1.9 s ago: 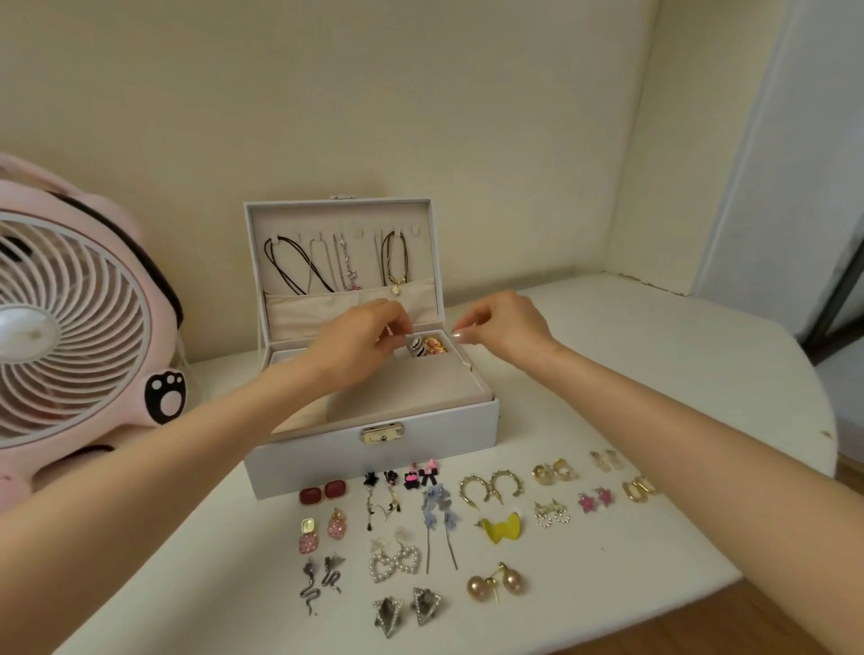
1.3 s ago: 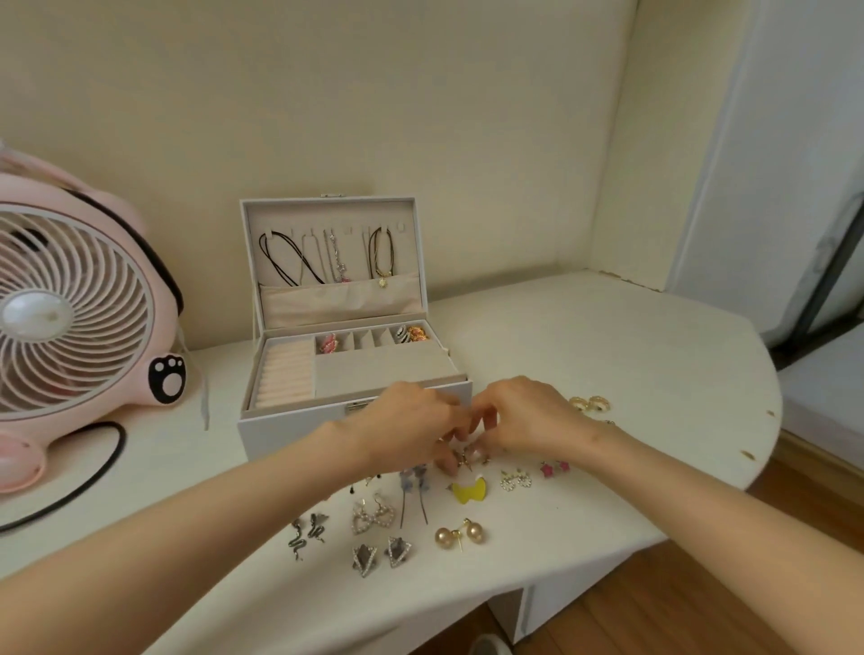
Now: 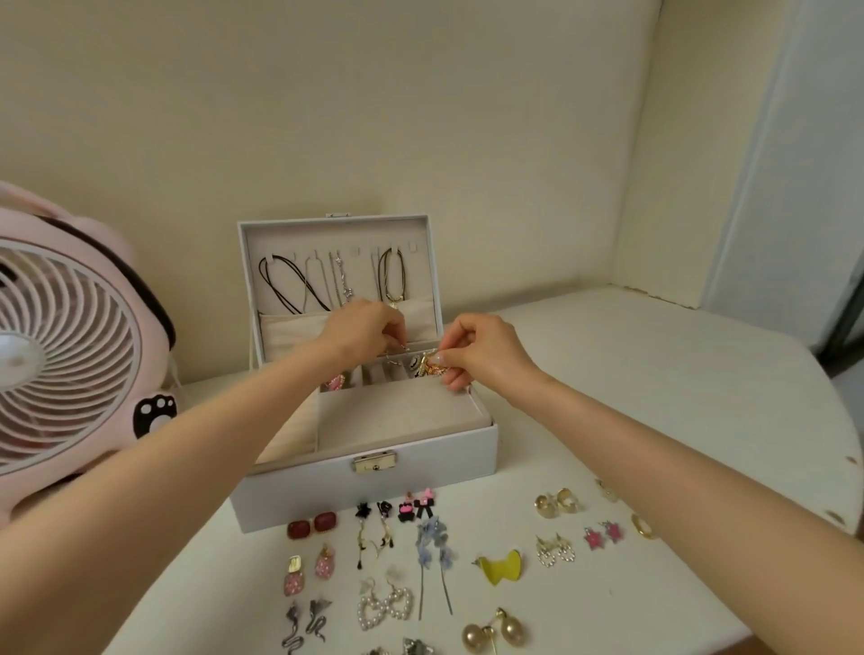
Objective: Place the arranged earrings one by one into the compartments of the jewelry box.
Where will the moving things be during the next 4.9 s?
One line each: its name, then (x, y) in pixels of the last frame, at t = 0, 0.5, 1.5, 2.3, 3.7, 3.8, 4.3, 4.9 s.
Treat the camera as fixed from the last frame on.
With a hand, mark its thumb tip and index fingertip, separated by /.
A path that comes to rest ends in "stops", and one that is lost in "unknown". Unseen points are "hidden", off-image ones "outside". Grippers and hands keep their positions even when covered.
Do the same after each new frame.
large gold hoop earring: (397, 347) (414, 361) (402, 369) stops
large gold hoop earring: (431, 358) (438, 353) (396, 366) hidden (409, 367) stops
chunky gold cuff earring: (545, 505) (545, 505) (545, 505) (545, 505) (373, 354) (372, 353) (386, 357) (388, 362)
chunky gold cuff earring: (567, 501) (567, 501) (567, 501) (567, 501) (436, 374) (431, 371) (433, 375) (435, 377)
left hand: (392, 341)/(403, 341) (403, 338)/(416, 332) (376, 317)/(384, 315) (471, 376)/(471, 369) (368, 359)/(373, 343) (364, 356)/(371, 342) (370, 357)/(381, 351) (377, 360)/(386, 359)
right hand: (438, 363)/(446, 354) (443, 356)/(447, 349) (409, 360)/(396, 361) (518, 387)/(507, 384) (444, 386)/(443, 373) (438, 381)/(439, 371) stops

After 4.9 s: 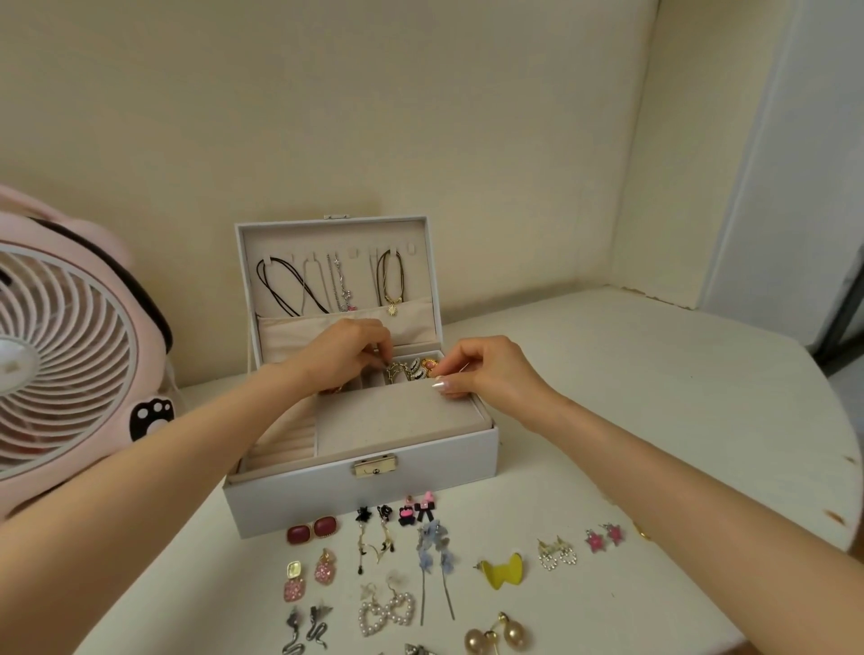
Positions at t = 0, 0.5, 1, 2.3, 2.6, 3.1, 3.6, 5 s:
chunky gold cuff earring: (387, 365) (386, 366) (385, 368) (369, 372) (369, 373) (371, 376) (380, 376) (380, 376)
chunky gold cuff earring: (435, 380) (434, 380) (417, 365) (376, 369) (377, 372) (382, 374) stops
left hand: (376, 363)/(385, 361) (378, 364)/(382, 359) (377, 360)/(379, 361) (354, 358)/(371, 357) (348, 363)/(376, 367) (340, 364)/(372, 367) (355, 363)/(378, 358) (614, 442)/(612, 426)
right hand: (436, 388)/(436, 376) (437, 387)/(438, 376) (424, 370)/(424, 366) (378, 377)/(380, 373) (380, 373)/(382, 369) (394, 370)/(385, 370) (404, 353)/(402, 353) (641, 449)/(644, 431)

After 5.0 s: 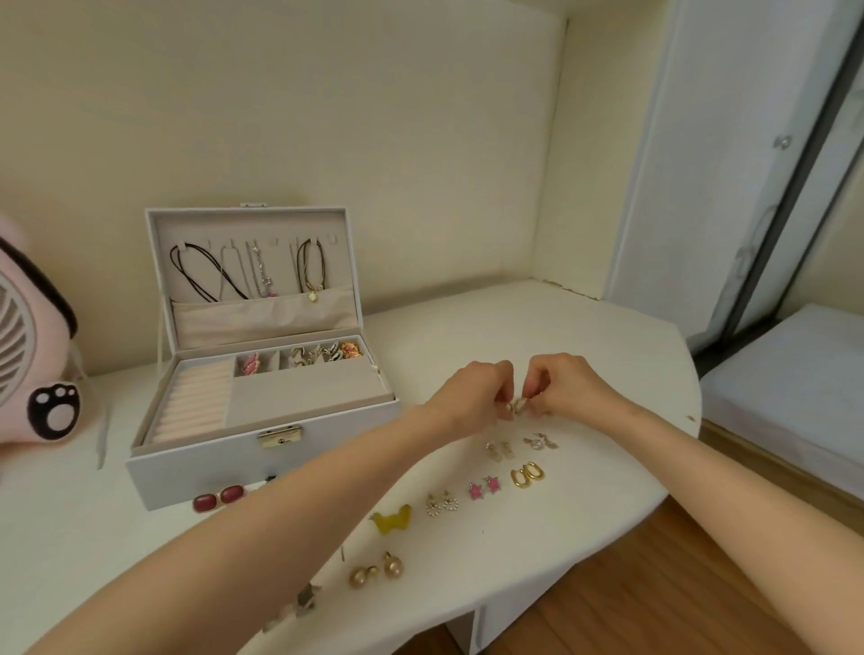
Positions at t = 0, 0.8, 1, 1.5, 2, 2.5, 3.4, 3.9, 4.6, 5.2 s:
beaded gold hoop earring: (512, 406) (270, 334) (274, 338) (280, 351) (270, 362) stops
beaded gold hoop earring: (521, 404) (339, 334) (314, 342) (313, 352) (285, 343) (272, 348) (270, 360) stops
left hand: (506, 411)/(504, 397) (270, 337)/(273, 330) (272, 340)/(277, 337) (276, 345)/(288, 344) (256, 325)/(270, 322) (256, 338)/(279, 320) (268, 344)/(282, 327) (259, 330)/(281, 318) (392, 444)/(383, 431) (450, 487)/(433, 471)
right hand: (527, 416)/(527, 400) (346, 342)/(345, 335) (323, 350)/(321, 344) (321, 357)/(317, 352) (287, 349)/(287, 340) (279, 353)/(278, 346) (279, 363)/(271, 359) (297, 345)/(295, 346) (428, 441)/(421, 432) (441, 491)/(441, 482)

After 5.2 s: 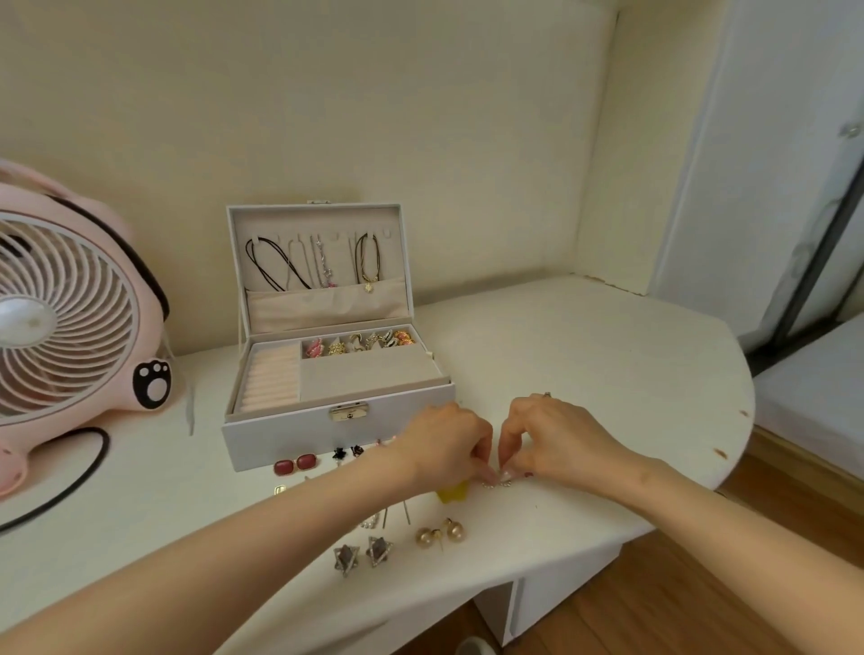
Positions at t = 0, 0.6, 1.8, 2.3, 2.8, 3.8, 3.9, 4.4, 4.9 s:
small pearl bow earring: (491, 478) (488, 471) (276, 344) stops
small pearl bow earring: (505, 475) (500, 470) (291, 344) (286, 349) stops
left hand: (504, 466)/(486, 451) (493, 453)/(483, 444) (260, 359)/(256, 344) (280, 341)/(279, 333) (284, 339)/(285, 331) (253, 366)/(260, 357) (252, 367)/(258, 359) (280, 340)/(280, 333) (279, 334)/(279, 328)
right hand: (495, 469)/(495, 460) (493, 456)/(493, 458) (295, 338)/(296, 341) (290, 345)/(288, 343) (278, 350)/(281, 346) (285, 342)/(276, 340) stops

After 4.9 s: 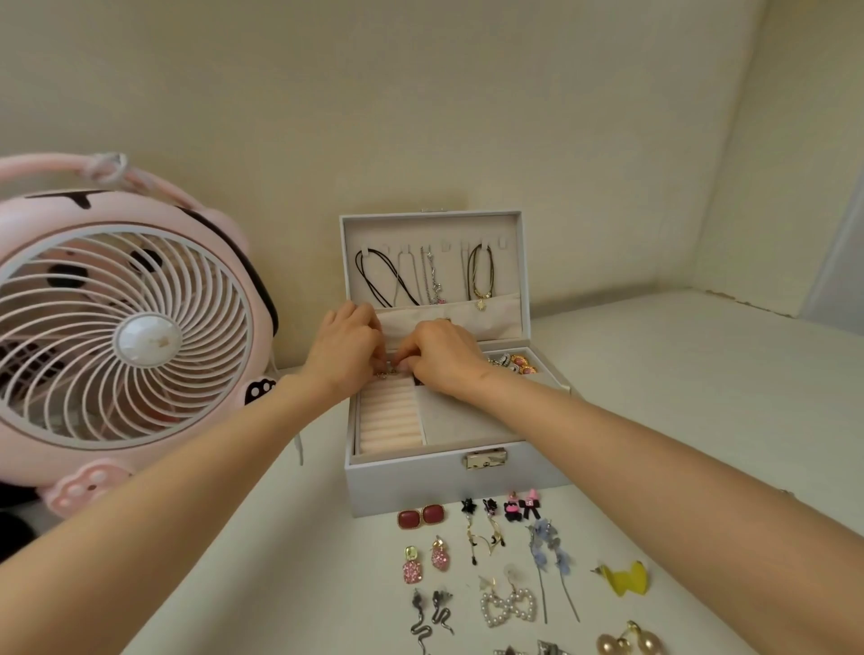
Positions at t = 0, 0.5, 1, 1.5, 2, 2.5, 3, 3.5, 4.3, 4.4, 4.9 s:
yellow petal earring: (614, 581) (614, 581) (614, 581) (610, 575) (449, 413) (383, 376) (378, 382) stops
yellow petal earring: (637, 577) (637, 577) (637, 577) (622, 576) (508, 442) (405, 370) (396, 381) (395, 385) (392, 387) (393, 385) (400, 387)
left hand: (387, 354)/(385, 347) (386, 352)/(388, 340) (595, 507)/(570, 483) (621, 566)/(610, 542) (450, 415)/(442, 409) (376, 365)/(382, 365) (367, 367)/(378, 371) (375, 367)/(381, 365) (382, 382)/(379, 370) stops
right hand: (397, 360)/(387, 359) (412, 354)/(397, 350) (581, 503)/(575, 502) (630, 591)/(635, 579) (515, 448)/(516, 447) (411, 366)/(406, 361) (396, 374)/(398, 363) (396, 381)/(399, 365) (390, 387)/(391, 377) (392, 384)/(392, 377) (435, 350)/(410, 353)

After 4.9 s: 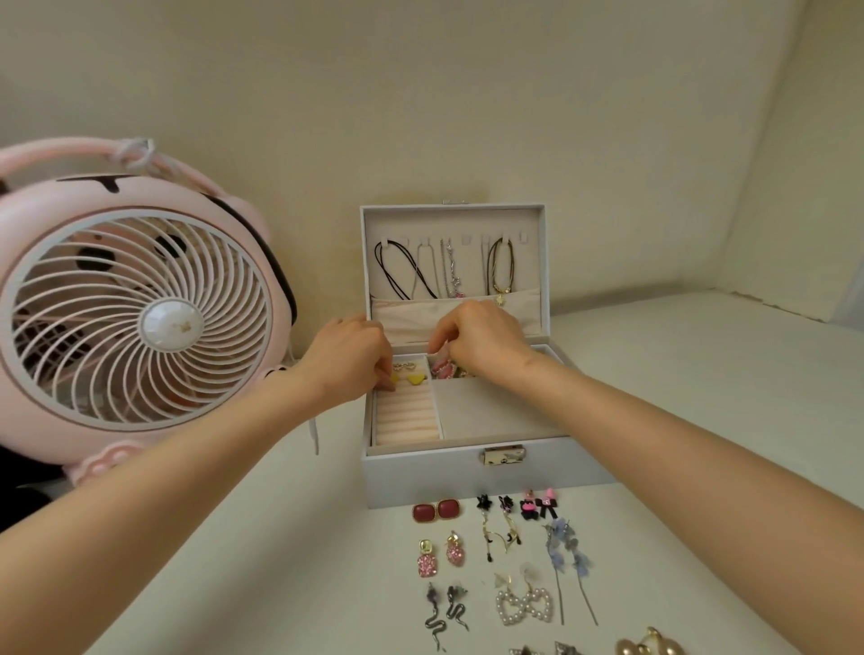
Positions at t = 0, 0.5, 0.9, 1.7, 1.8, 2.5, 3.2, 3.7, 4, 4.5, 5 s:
yellow petal earring: (394, 381) (397, 378) (398, 377) (408, 378) (412, 379) (421, 378) (414, 381) (408, 384) (408, 384) (408, 384) hidden
pink star earring: (750, 567) (750, 567) (750, 567) (750, 567) (750, 567) (750, 567) (750, 567) (750, 567) (755, 571) (568, 448) (398, 381)
pink star earring: hidden hidden hidden (773, 563) (773, 563) (773, 563) (773, 563) (773, 563) (777, 574) (593, 459) (425, 381)
left hand: (400, 373)/(394, 364) (404, 368)/(395, 360) (399, 369)/(398, 363) (418, 354)/(420, 352) (417, 363)/(414, 362) (411, 375)/(410, 378) (492, 372)/(497, 360) (716, 498)/(684, 471) (786, 570)/(737, 529) (567, 449)/(568, 441) (391, 379)/(395, 377)
right hand: (453, 344)/(427, 347) (413, 379)/(410, 371) (404, 378)/(409, 367) (546, 365)/(537, 367) (566, 374)/(557, 376) (574, 402)/(563, 404) (637, 433)/(624, 435) (762, 546)/(741, 531) (761, 568)/(774, 580) (605, 466)/(591, 460) (433, 380)/(424, 375)

